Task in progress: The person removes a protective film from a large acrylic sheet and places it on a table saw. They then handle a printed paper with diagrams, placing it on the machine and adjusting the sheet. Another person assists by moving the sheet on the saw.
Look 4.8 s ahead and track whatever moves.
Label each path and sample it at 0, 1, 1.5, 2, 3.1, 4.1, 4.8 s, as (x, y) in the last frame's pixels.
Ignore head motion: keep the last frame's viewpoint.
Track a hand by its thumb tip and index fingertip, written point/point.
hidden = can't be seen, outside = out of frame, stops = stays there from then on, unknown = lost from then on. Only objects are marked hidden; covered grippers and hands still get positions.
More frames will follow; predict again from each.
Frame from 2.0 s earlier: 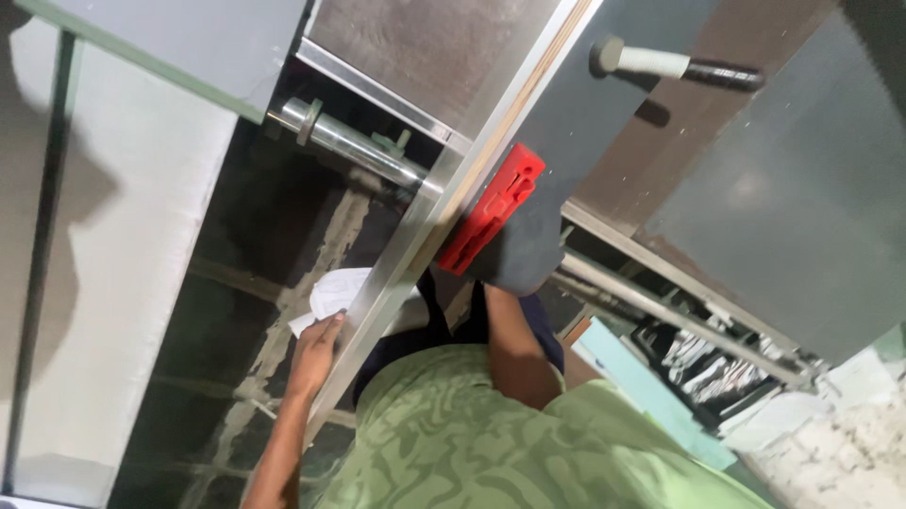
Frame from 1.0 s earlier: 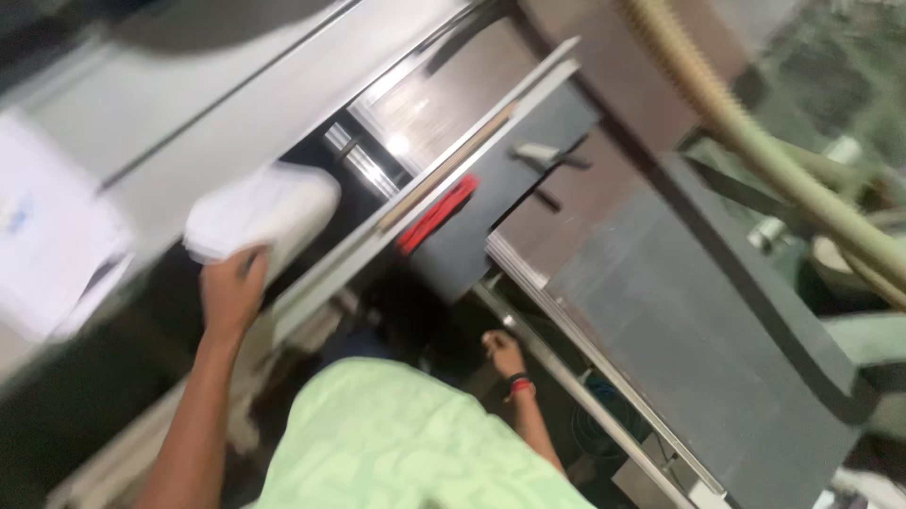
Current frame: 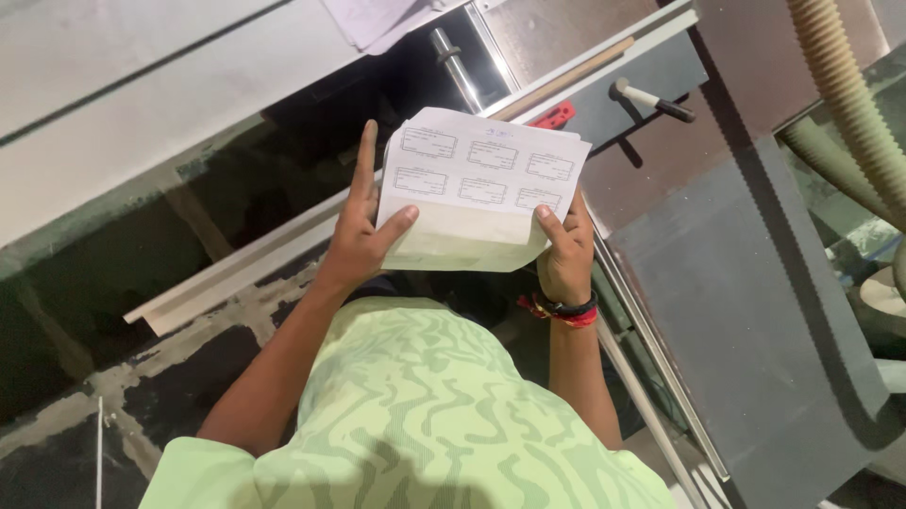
white printed label sheets: (478, 191) (405, 134) (417, 94) (435, 84) (445, 91) (409, 86) (366, 92)
small white sticker label: hidden hidden hidden hidden (397, 124) (363, 128) hidden
left hand: (415, 213)/(369, 125) (351, 129)/(335, 71) (364, 89)/(349, 43) (383, 68)/(365, 20) (396, 42)/(393, 18) (372, 82)/(353, 28) (333, 91)/(329, 68)
right hand: (542, 208)/(547, 170) (460, 173)/(485, 127) (477, 141)/(492, 93) (489, 140)/(503, 96) (509, 124)/(509, 92) (495, 166)/(495, 151) (559, 170)/(577, 169)

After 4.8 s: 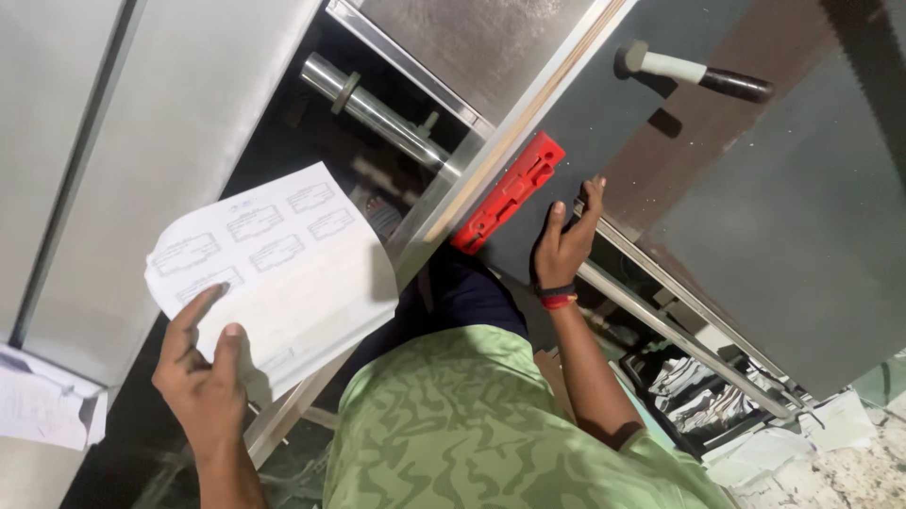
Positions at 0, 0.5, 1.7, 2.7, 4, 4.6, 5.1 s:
white printed label sheets: (276, 280) (277, 271) (334, 252) (315, 265) (213, 357) (213, 361) (169, 432)
left hand: (239, 328)/(213, 293) (238, 322)/(230, 295) (328, 294)/(346, 269) (305, 304)/(322, 283) (236, 400)/(225, 380) (218, 404)/(204, 382) (124, 478)/(106, 442)
right hand: (563, 202)/(588, 182) (560, 206)/(587, 185) (549, 212)/(577, 194) (558, 213)/(578, 187) (576, 169)/(593, 151) (572, 172)/(592, 157) (583, 163)/(603, 142)

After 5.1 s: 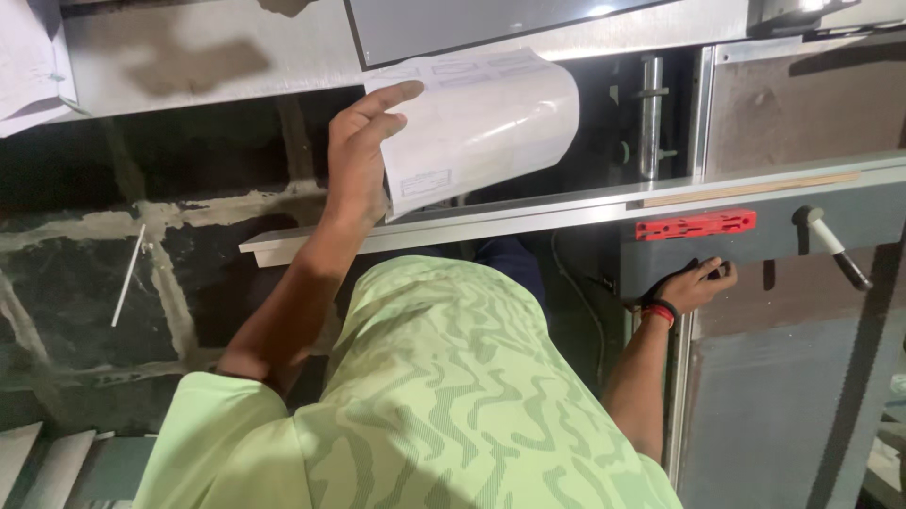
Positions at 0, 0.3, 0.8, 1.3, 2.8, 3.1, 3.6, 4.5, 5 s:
white printed label sheets: (474, 127) (480, 119) (478, 126) (455, 122) (525, 173) (587, 183) (644, 195) (623, 197) (609, 194)
small white sticker label: (426, 181) (426, 173) (422, 175) hidden hidden hidden (632, 162) (611, 168) (595, 162)
left hand: (400, 121)/(422, 89) (401, 110)/(426, 78) (401, 115)/(424, 85) (425, 162)/(442, 143) (475, 169)/(497, 141) (554, 158)/(556, 79) (595, 201)/(592, 99) (591, 196)/(604, 127) (563, 190)/(585, 160)
right hand: (721, 259)/(730, 261) (720, 259)/(727, 261) (720, 258)/(726, 261) (720, 257)/(725, 259) (692, 240)/(710, 230) (658, 205)/(662, 175) (753, 188)/(809, 166) (704, 181)/(698, 163) (782, 169)/(782, 150)

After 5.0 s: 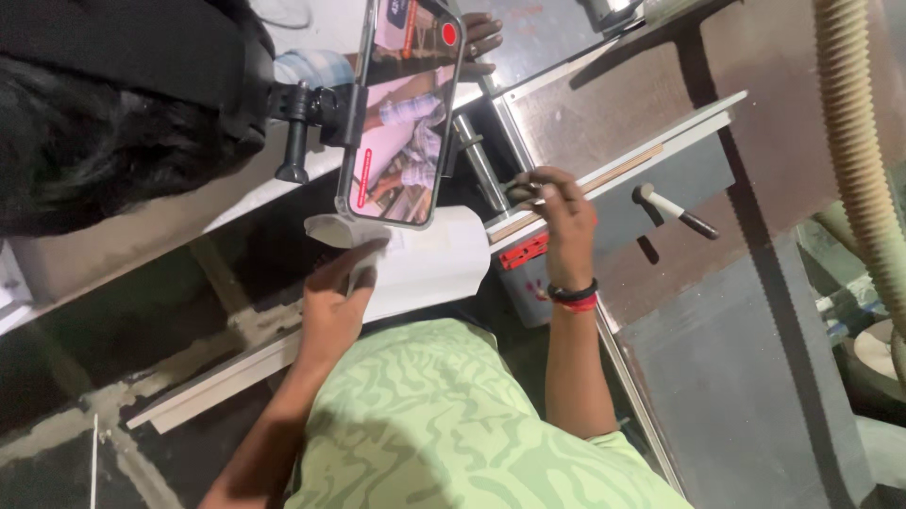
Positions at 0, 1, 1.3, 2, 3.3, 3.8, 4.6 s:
white printed label sheets: (418, 262) (418, 258) (425, 241) (421, 240) (412, 257) (428, 254) (437, 251)
small white sticker label: (394, 240) (387, 231) (393, 221) (387, 206) (378, 230) (398, 225) (407, 220)
left hand: (375, 274)/(382, 243) (371, 262)/(350, 216) (381, 258)/(367, 204) (384, 240)/(359, 178) (372, 262)/(370, 228) (394, 259)/(397, 223) (409, 247)/(410, 219)
right hand: (550, 185)/(546, 169) (473, 220)/(478, 203) (485, 227)/(487, 197) (470, 217)/(474, 194) (461, 232)/(468, 204) (480, 235)/(489, 209) (483, 226)/(488, 203)

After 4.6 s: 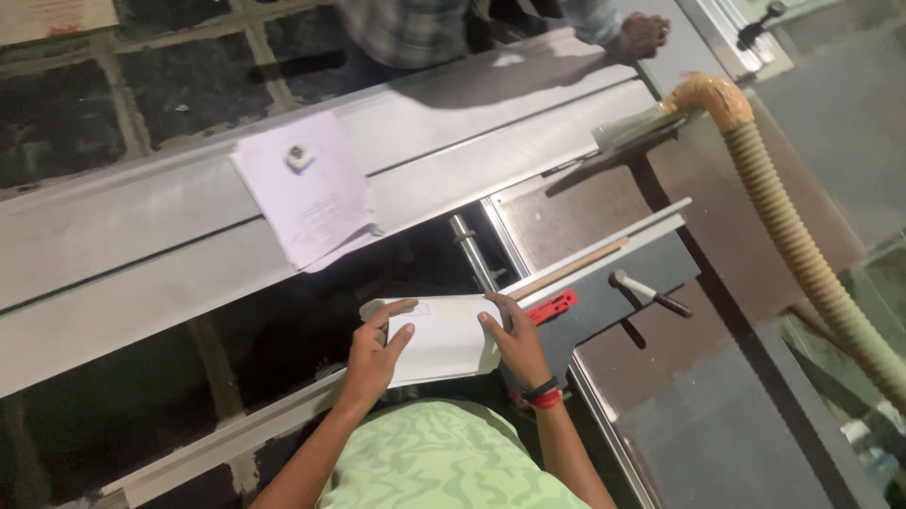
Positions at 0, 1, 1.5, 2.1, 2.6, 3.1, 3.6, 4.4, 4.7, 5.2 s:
white printed label sheets: (439, 336) (429, 332) (426, 335) (429, 336) (442, 335) (450, 332) (464, 324) (486, 317) (489, 317) (493, 310)
small white sticker label: (413, 308) (402, 308) (397, 312) (397, 314) (409, 310) (415, 306) (427, 299) (449, 298) (453, 295) (457, 289)
left hand: (414, 329)/(416, 305) (402, 324)/(408, 300) (399, 330)/(406, 303) (399, 332)/(408, 308) (412, 331)/(417, 299) (417, 328)/(420, 292) (431, 319)/(420, 280) (440, 299)/(447, 300) (460, 301)/(460, 295) (470, 297)/(465, 289)
right hand: (481, 316)/(485, 297) (471, 308)/(474, 289) (468, 311)/(472, 291) (468, 313)/(472, 294) (481, 309)/(484, 290) (495, 302)/(493, 287) (524, 292)/(513, 279) (541, 282)/(535, 268) (542, 283)/(535, 273) (545, 279)/(538, 266)

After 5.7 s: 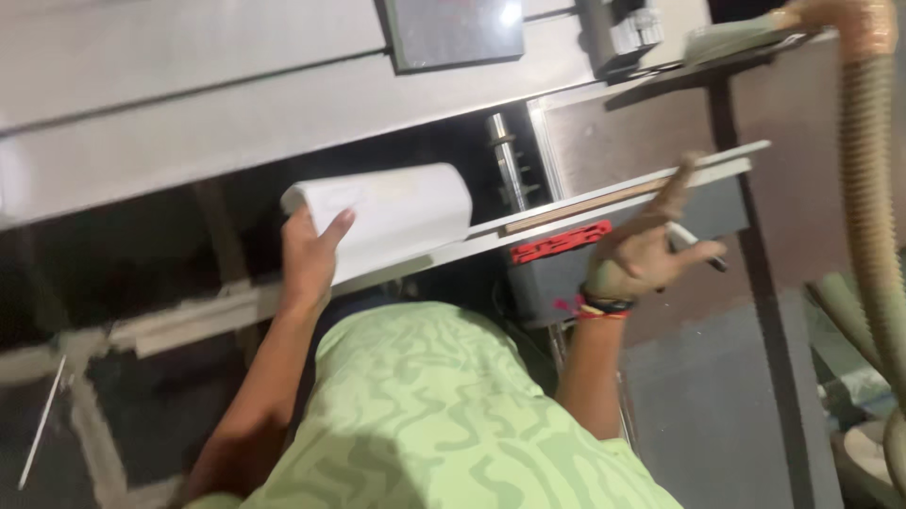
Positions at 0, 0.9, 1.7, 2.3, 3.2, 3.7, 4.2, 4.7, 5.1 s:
white printed label sheets: (385, 219) (463, 194) (425, 223) (406, 233) (375, 232) (379, 227) (364, 211) (350, 203) (241, 240)
small white sticker label: (403, 199) (420, 186) (411, 209) (408, 213) (386, 198) (383, 200) (371, 180) (380, 153) (500, 50)
left hand: (354, 212)/(352, 200) (400, 208)/(418, 190) (409, 238)/(411, 220) (414, 233)/(411, 221) (397, 217)/(393, 205) (391, 214)/(386, 207) (380, 203)/(377, 190) (339, 215)/(328, 200) (214, 259)/(198, 266)
right hand: (733, 250)/(695, 164) (478, 278)/(434, 226) (426, 245)/(429, 221) (409, 222)/(415, 204) (392, 205)/(387, 193) (391, 200)/(388, 194) (374, 193)/(376, 172) (395, 146)/(394, 152) (518, 39)/(507, 47)

